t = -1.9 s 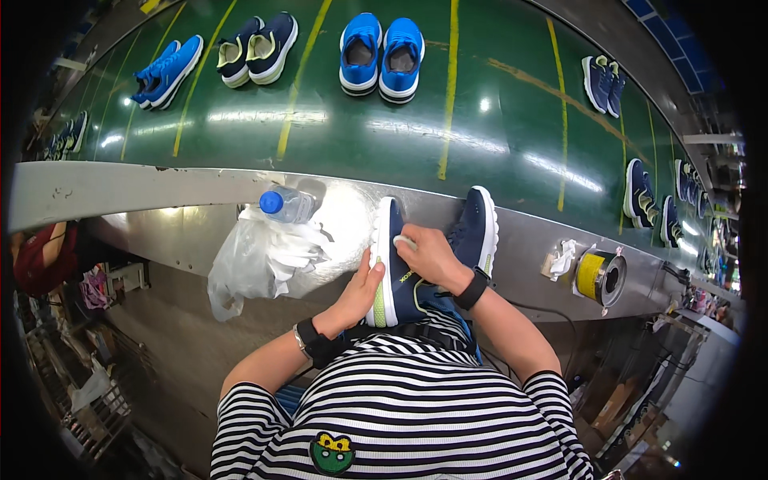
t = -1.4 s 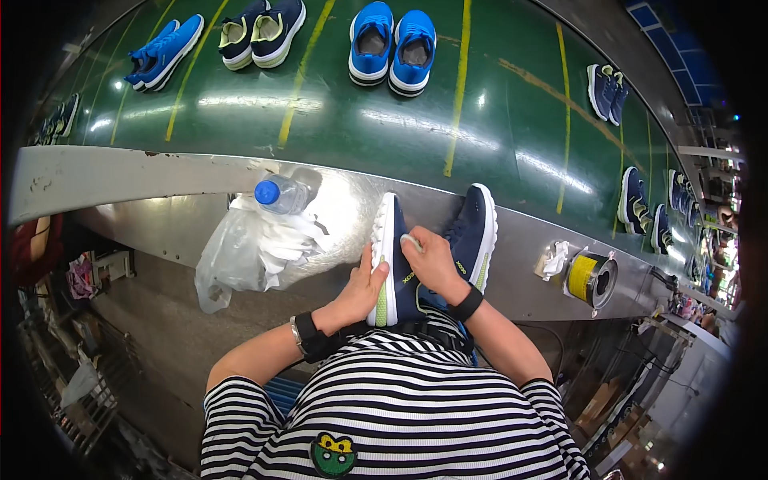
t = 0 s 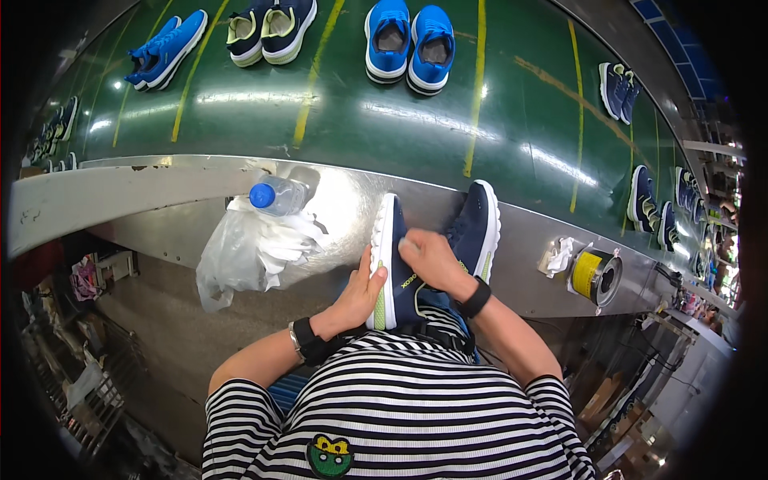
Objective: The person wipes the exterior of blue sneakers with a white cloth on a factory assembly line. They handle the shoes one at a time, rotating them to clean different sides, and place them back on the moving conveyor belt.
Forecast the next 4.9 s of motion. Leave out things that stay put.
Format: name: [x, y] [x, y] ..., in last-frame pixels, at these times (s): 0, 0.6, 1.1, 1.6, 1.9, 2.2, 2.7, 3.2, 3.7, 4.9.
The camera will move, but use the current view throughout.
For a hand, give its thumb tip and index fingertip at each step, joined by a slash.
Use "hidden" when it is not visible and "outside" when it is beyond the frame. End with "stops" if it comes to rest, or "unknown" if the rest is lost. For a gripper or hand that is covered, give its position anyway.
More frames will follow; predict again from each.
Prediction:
navy sneaker with white and green sole: [391, 269] [393, 263] [395, 231] [399, 231] [386, 255] [386, 263] [398, 272] [395, 280] [400, 274] [401, 275]
small oval white eraser pad: hidden [414, 216] [473, 249] [524, 240] [506, 256] stops
crumpled white cloth: [557, 259] [557, 259] [557, 259] [557, 259] [557, 259] [554, 249] [459, 262] [404, 265] [416, 240] [418, 244]
left hand: [382, 270]/[366, 246] [378, 263]/[364, 243] [370, 246]/[370, 218] [367, 241]/[378, 230] [364, 245]/[376, 244] [367, 254]/[377, 254] [378, 259]/[383, 255] [387, 263]/[386, 247] [386, 260]/[389, 245] [389, 267]/[377, 248]
right hand: [400, 247]/[409, 253] [412, 217]/[416, 228] [474, 245]/[471, 261] [524, 234]/[522, 234] [529, 252]/[538, 250] [551, 253]/[553, 254] [467, 257]/[467, 246] [411, 262]/[414, 257] [423, 248]/[422, 240] [420, 254]/[424, 249]

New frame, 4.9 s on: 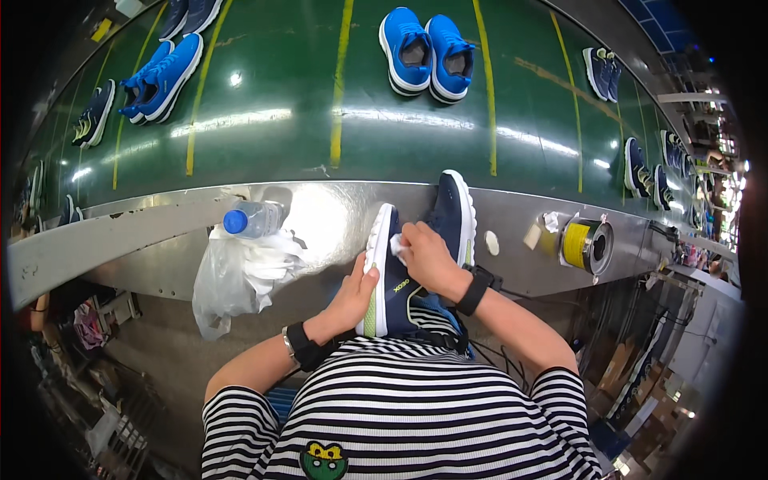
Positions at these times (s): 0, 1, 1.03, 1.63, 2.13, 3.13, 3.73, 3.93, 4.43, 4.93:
navy sneaker with white and green sole: [388, 278] [386, 280] [385, 281] [386, 275] [376, 247] [340, 221] [349, 230] [352, 233] [381, 339] [364, 340]
crumpled white cloth: [398, 245] [384, 279] [383, 280] [409, 230] [395, 273] [537, 245] [540, 242] [535, 246] [431, 291] [409, 286]
left hand: [374, 272]/[362, 255] [372, 270]/[364, 252] [372, 270]/[364, 252] [369, 268]/[364, 251] [355, 252]/[350, 240] [326, 234]/[317, 223] [364, 258]/[380, 236] [370, 254]/[378, 238] [410, 327]/[392, 308] [389, 339]/[378, 315]
right hand: [402, 255]/[406, 249] [393, 271]/[395, 264] [391, 280]/[393, 273] [410, 236]/[411, 230] [413, 270]/[408, 265] [531, 254]/[539, 244] [527, 245]/[535, 237] [526, 252]/[532, 245] [432, 303]/[435, 286] [401, 297]/[407, 293]

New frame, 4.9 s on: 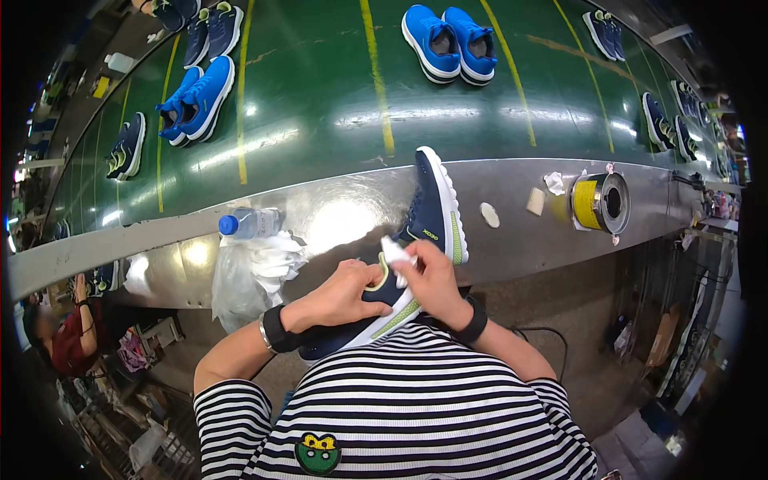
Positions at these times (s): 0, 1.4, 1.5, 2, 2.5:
navy sneaker with white and green sole: [362, 314] [434, 313] [435, 316] [456, 303] [411, 321]
crumpled white cloth: [397, 256] [599, 201] [604, 200] [582, 234] [448, 254]
left hand: [387, 312]/[375, 289] [442, 317]/[426, 298] [446, 316]/[430, 297] [476, 291]/[459, 276] [428, 310]/[412, 287]
right hand: [395, 270]/[401, 266] [600, 201]/[603, 194] [606, 201]/[609, 195] [590, 233]/[590, 218] [447, 271]/[446, 257]

